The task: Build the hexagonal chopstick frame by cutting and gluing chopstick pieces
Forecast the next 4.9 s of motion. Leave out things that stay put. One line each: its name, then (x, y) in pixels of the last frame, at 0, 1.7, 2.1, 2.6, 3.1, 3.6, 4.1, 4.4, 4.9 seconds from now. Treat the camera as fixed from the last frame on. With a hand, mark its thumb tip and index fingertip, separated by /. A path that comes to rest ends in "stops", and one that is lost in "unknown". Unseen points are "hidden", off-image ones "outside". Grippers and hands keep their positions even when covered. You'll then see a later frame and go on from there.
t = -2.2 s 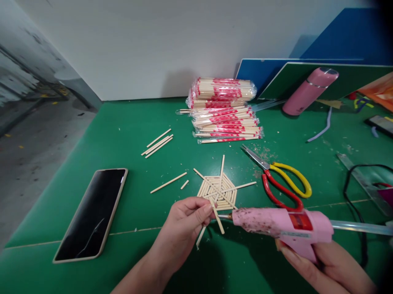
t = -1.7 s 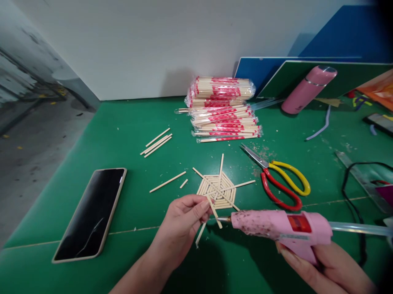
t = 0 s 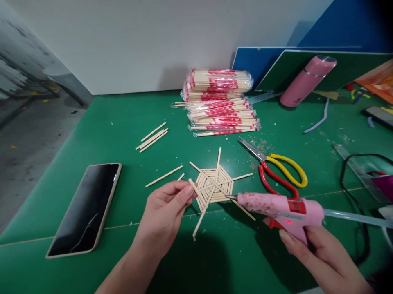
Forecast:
pink hot glue gun: (287, 212) (287, 228) (293, 228) (282, 225) (262, 222) (267, 223) (257, 221) (255, 221) (261, 219)
short cut chopstick piece: (197, 193) (210, 207) (210, 207) (209, 205) stops
left hand: (197, 189)/(193, 188) (208, 198)/(208, 201) (209, 197)/(209, 201) (207, 196)/(206, 201) (203, 194)/(203, 201) stops
right hand: (282, 239)/(272, 221) (294, 253)/(284, 227) (292, 256)/(288, 230) (283, 248)/(276, 226) (263, 244)/(256, 234) (269, 247)/(259, 228) (261, 243)/(251, 225) (260, 242)/(252, 234) (262, 242)/(255, 237)

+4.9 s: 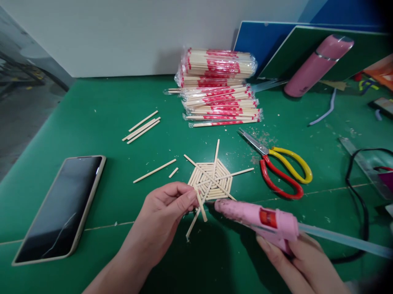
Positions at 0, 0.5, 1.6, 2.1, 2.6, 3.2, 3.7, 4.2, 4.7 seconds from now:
pink hot glue gun: (262, 220) (321, 167) (311, 151) stops
short cut chopstick piece: (201, 205) (201, 205) (221, 201) (221, 198) (218, 199) (207, 201) stops
left hand: (198, 194)/(197, 202) (196, 201)/(198, 206) (226, 212)/(224, 203) (226, 209)/(226, 204) (212, 205)/(212, 203) (200, 207)/(203, 203) (199, 206)/(204, 206) (200, 204)/(204, 208) (201, 204)/(202, 210)
right hand: (264, 246)/(255, 239) (314, 187)/(316, 185) (289, 185)/(293, 164) (285, 184)/(287, 166) (273, 196)/(269, 179) (221, 205)/(215, 206) (220, 203)/(217, 205) stops

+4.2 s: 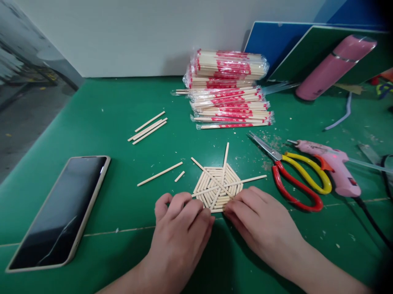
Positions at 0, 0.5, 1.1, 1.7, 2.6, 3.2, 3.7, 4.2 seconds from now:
short cut chopstick piece: (217, 210) (217, 211) (218, 210) (224, 209) (226, 207) (232, 208) (237, 208) (238, 207)
left hand: (210, 213)/(213, 217) (210, 213)/(210, 220) (210, 213)/(211, 222) (213, 219)/(216, 217) (221, 227)/(224, 212) (230, 207)/(237, 201) (237, 209)/(239, 199) (240, 214)/(240, 205)
right hand: (231, 213)/(227, 214) (233, 211)/(228, 213) (234, 213)/(230, 217) (242, 211)/(243, 202) (248, 209)/(246, 211) (249, 212)/(247, 215) stops

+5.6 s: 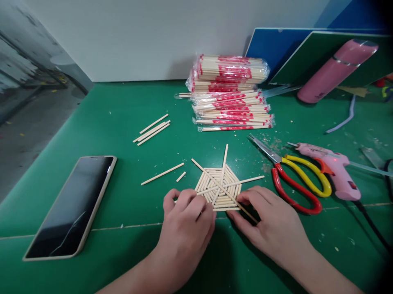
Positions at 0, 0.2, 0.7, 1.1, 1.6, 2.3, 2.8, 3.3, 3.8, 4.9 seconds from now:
short cut chopstick piece: (223, 209) (223, 209) (229, 209) (231, 207) (232, 207) (231, 208) (231, 207) (232, 207) (234, 208) (223, 210)
left hand: (213, 210)/(215, 215) (212, 209)/(214, 216) (221, 214)/(230, 201) (218, 212)/(233, 200) (223, 213)/(234, 202) (225, 213)/(234, 201) (224, 212)/(233, 200) (224, 211)/(234, 198) (225, 214)/(234, 200) (214, 215)/(205, 213)
right hand: (235, 210)/(239, 203) (235, 210)/(239, 205) (243, 213)/(244, 206) (246, 209)/(245, 212) (244, 209)/(242, 211) (247, 213)/(242, 210) stops

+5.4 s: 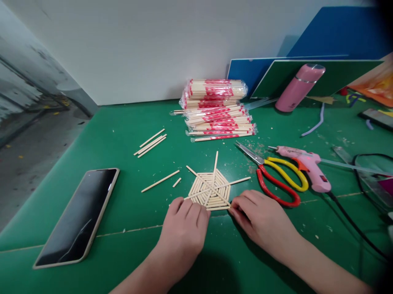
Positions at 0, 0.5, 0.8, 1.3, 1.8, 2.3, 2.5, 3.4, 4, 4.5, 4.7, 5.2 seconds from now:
left hand: (201, 215)/(205, 215) (201, 214)/(203, 214) (200, 214)/(203, 215) (207, 213)/(211, 208) (209, 212)/(211, 211) (209, 211)/(212, 212) (205, 215)/(209, 203) (203, 228)/(209, 213) (203, 215)/(207, 208) (206, 217)/(211, 207) (207, 215)/(212, 207) (194, 216)/(192, 218)

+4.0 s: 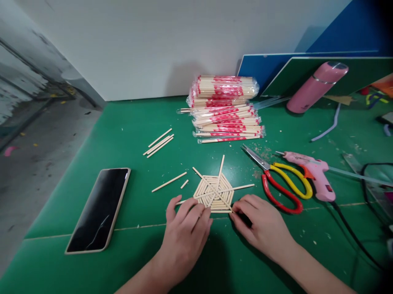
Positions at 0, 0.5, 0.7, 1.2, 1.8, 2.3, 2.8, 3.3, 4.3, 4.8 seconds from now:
pink hot glue gun: (311, 167) (311, 167) (311, 167) (311, 167) (311, 167) (311, 167) (311, 166) (317, 164) (299, 220) (295, 226)
left hand: (210, 218)/(214, 211) (212, 218)/(217, 208) (213, 216)/(218, 209) (202, 218)/(199, 219) (212, 214)/(217, 213) stops
right hand: (236, 214)/(235, 215) (235, 212)/(235, 214) (236, 214)/(235, 215) (236, 214)/(234, 212) (252, 211)/(250, 204) (307, 182)/(321, 171) (309, 180)/(321, 171) (314, 181)/(322, 173) (303, 254)/(288, 231) (305, 263)/(294, 245)

